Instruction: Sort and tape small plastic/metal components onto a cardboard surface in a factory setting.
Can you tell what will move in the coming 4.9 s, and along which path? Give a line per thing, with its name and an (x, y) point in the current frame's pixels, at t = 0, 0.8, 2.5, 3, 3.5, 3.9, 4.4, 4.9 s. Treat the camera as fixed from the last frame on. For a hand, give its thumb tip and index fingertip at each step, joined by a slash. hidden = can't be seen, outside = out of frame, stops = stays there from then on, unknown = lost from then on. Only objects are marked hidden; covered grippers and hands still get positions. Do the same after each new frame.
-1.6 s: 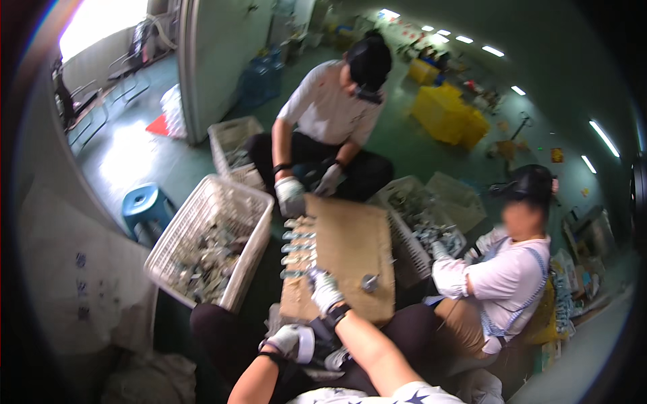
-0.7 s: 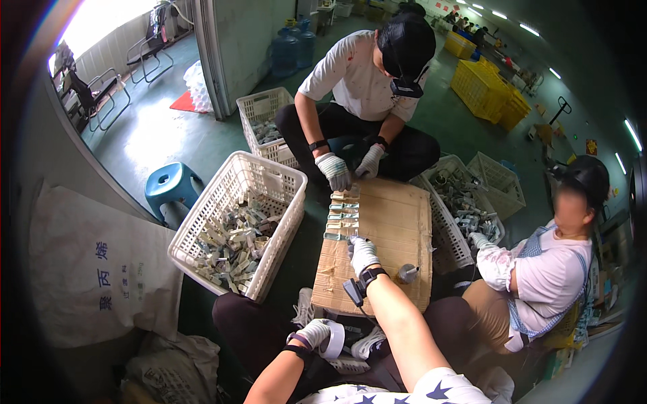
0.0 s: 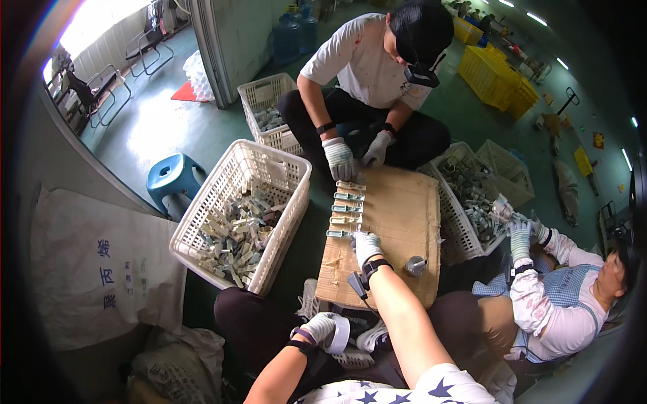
white tape roll: (339, 334) (338, 334) (320, 332) (325, 333) (322, 334) (317, 334) (314, 334) (328, 329)
strip of pink and blue clips: hidden hidden (538, 215) (538, 215) (538, 215) (538, 215) (503, 212) (433, 276)
left hand: (334, 325)/(343, 320) (333, 326)/(342, 322) (325, 322)/(329, 325) (333, 325)/(338, 328) (328, 323)/(331, 328) (323, 330)/(324, 328) (323, 323)/(327, 323) (328, 319)/(328, 319)
right hand: (354, 231)/(353, 233) (351, 234)/(356, 235) (462, 275)/(454, 263) (454, 266)/(445, 265) (438, 264)/(432, 253) (482, 224)/(483, 223) (479, 226)/(485, 224) (423, 257)/(420, 259)

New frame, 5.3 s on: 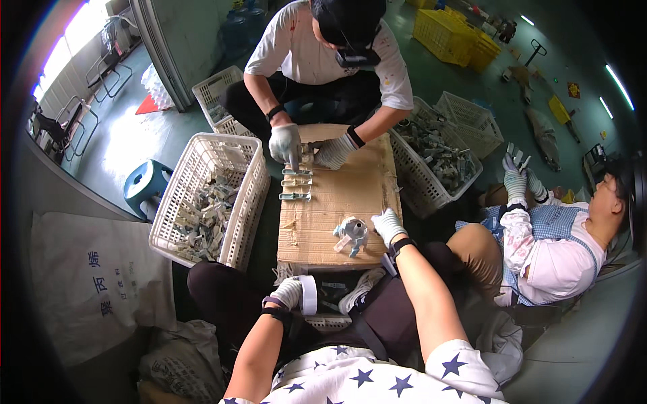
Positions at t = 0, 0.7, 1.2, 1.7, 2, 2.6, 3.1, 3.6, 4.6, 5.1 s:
white tape roll: (307, 295) (321, 294) (326, 294) (329, 292) (326, 293) (333, 293) (328, 294) (329, 295) (325, 286) (331, 290)
strip of pink and blue clips: (349, 237) (349, 237) (349, 237) (349, 237) (356, 234) (403, 196) (392, 226) stops
round metal cup fitting: (354, 228) (354, 228) (354, 228) (354, 228) (362, 225) (409, 199) (398, 228) stops
thin metal blade: hidden hidden hidden hidden hidden (441, 192) (429, 229) (417, 262) (374, 274) (357, 268)
left hand: (308, 286)/(308, 288) (326, 292)/(325, 295) (327, 284)/(329, 285) (332, 282)/(337, 283) (324, 276)/(326, 274) (327, 279)/(326, 274) (329, 277)/(334, 279) (335, 280)/(337, 281) (333, 268)/(334, 265) (336, 275)/(336, 269)
right hand: (376, 214)/(379, 218) (385, 255)/(388, 259) (378, 268)/(381, 271) (387, 256)/(398, 245) (380, 243)/(384, 228) (429, 195)/(425, 199) (402, 239)/(402, 242) (410, 258)/(410, 262) (371, 283)/(368, 281) (354, 280)/(352, 280)

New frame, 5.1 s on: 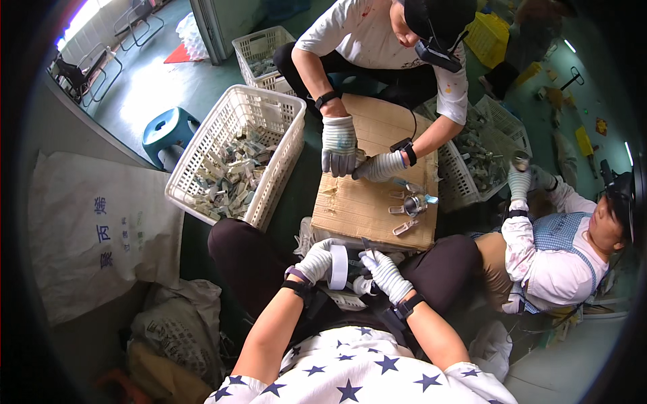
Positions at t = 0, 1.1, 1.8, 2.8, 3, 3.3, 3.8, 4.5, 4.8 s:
white tape roll: (338, 268) (338, 272) (340, 271) (340, 277) (340, 277) (337, 279) (340, 268) (395, 255) (392, 255)
strip of pink and blue clips: (403, 205) (403, 205) (403, 205) (403, 205) (403, 205) (403, 205) (403, 205) (413, 186) (412, 182)
thin metal blade: (366, 245) (369, 248) hidden hidden hidden hidden (446, 208) (422, 167) hidden
left hand: (344, 251)/(344, 245) (343, 257)/(345, 249) (341, 261)/(347, 249) (341, 267)/(350, 261) (342, 268)/(350, 262) (340, 264)/(347, 260) (351, 250)/(354, 247) (400, 238)/(411, 238) (397, 239)/(408, 239)
right hand: (363, 259)/(360, 257) (366, 258)/(361, 257) (358, 247)/(360, 243) (357, 246)/(345, 226) (357, 248)/(345, 226) (356, 249)/(349, 234) (431, 215)/(433, 210) (416, 179)/(415, 178) (427, 155)/(425, 155)

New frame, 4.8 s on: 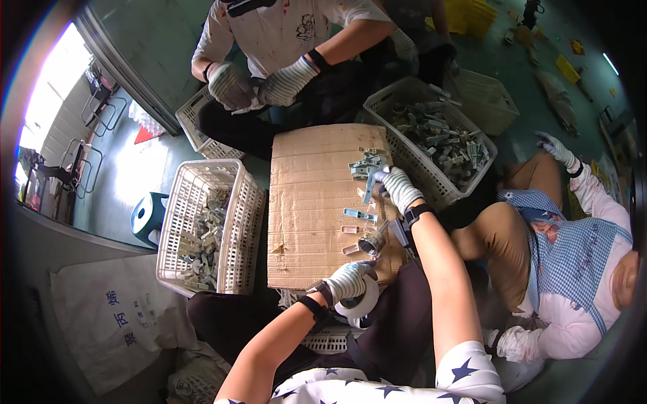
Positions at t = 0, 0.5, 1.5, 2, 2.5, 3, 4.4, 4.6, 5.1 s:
white tape roll: (359, 296) (357, 296) (390, 252) (378, 288) (360, 309) (339, 289) (267, 200) (259, 200) (250, 201)
strip of pink and blue clips: (359, 215) (356, 214) (348, 214) (384, 185) (368, 186) (375, 172) (280, 150) (272, 151) (287, 153)
round metal cup fitting: (372, 243) (369, 243) (368, 237) (385, 244) (369, 264) (346, 212) (280, 195) (275, 190) (279, 185)
left hand: (362, 278)/(375, 275) (358, 280)/(372, 273) (379, 244)/(379, 234) (373, 275)/(385, 258) (357, 296)/(367, 283) (340, 274)/(340, 257) (269, 182)/(270, 159) (255, 173)/(260, 160) (247, 178)/(250, 164)
right hand: (375, 173)/(375, 172) (375, 197)/(382, 185) (369, 194)/(365, 185) (407, 144)/(408, 141) (395, 148)/(397, 142) (408, 148)/(409, 133) (313, 211)/(311, 189) (324, 213)/(325, 199) (283, 183)/(309, 177)

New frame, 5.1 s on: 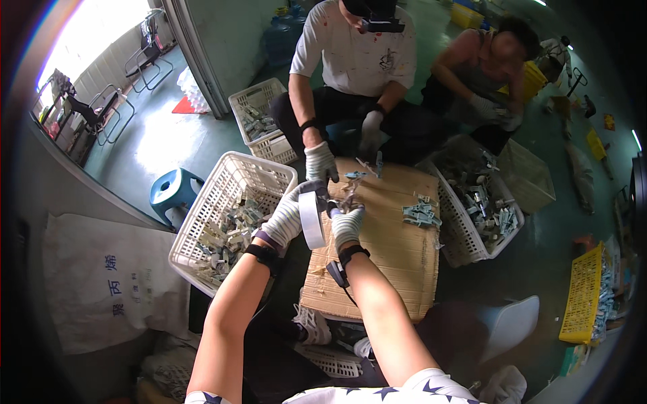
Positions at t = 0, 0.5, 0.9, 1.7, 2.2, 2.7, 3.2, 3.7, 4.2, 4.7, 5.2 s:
white tape roll: (312, 219) (336, 221) (343, 224) (354, 227) (324, 333) (329, 341) stops
strip of pink and blue clips: (355, 182) (361, 229) (373, 246) (372, 265) (367, 301) (357, 318) (347, 326) (325, 314) (295, 282) stops
round metal cup fitting: (333, 208) (383, 273) (392, 295) (398, 298) (394, 308) (383, 319) (382, 329) (381, 318) (398, 313) (400, 302) (405, 300)
left hand: (318, 196)/(320, 182) (345, 202)/(347, 189) (351, 207)/(353, 193) (360, 212)/(363, 202) (333, 319)/(337, 314) (338, 327)/(340, 323) (339, 327)/(341, 323) (340, 328)/(341, 323) (340, 327)/(341, 321) (338, 324)/(340, 319) (335, 325)/(337, 320)
right hand: (332, 205)/(356, 206) (386, 266)/(391, 257) (391, 291)/(404, 275) (398, 290)/(410, 280) (397, 300)/(411, 288) (385, 312)/(404, 296) (391, 324)/(408, 303) (392, 309)/(410, 289) (395, 306)/(412, 299) (397, 310)/(412, 289) (384, 232)/(393, 208)

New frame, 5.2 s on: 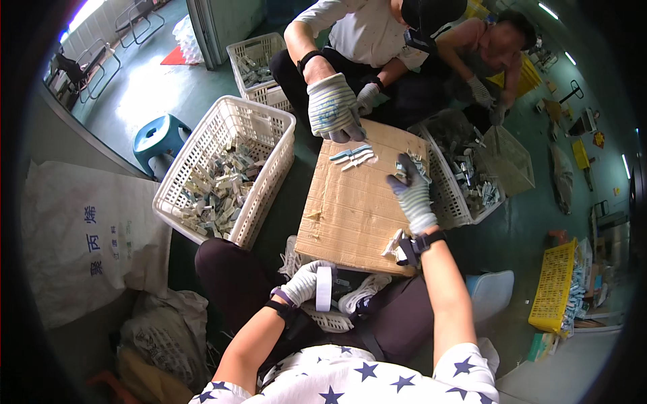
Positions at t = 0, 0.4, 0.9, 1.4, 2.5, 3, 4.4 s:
strip of pink and blue clips: (353, 157) (346, 143) (342, 132) (342, 131) (334, 136) stops
thin metal blade: hidden (377, 182) (358, 168) (354, 166) (346, 172) (340, 177) hidden
right hand: (387, 177)/(397, 156) (362, 182)/(363, 183) (343, 164)/(342, 169) (340, 162)/(340, 169) (339, 174)/(360, 176) (338, 176)/(343, 175) (388, 231)/(409, 217)

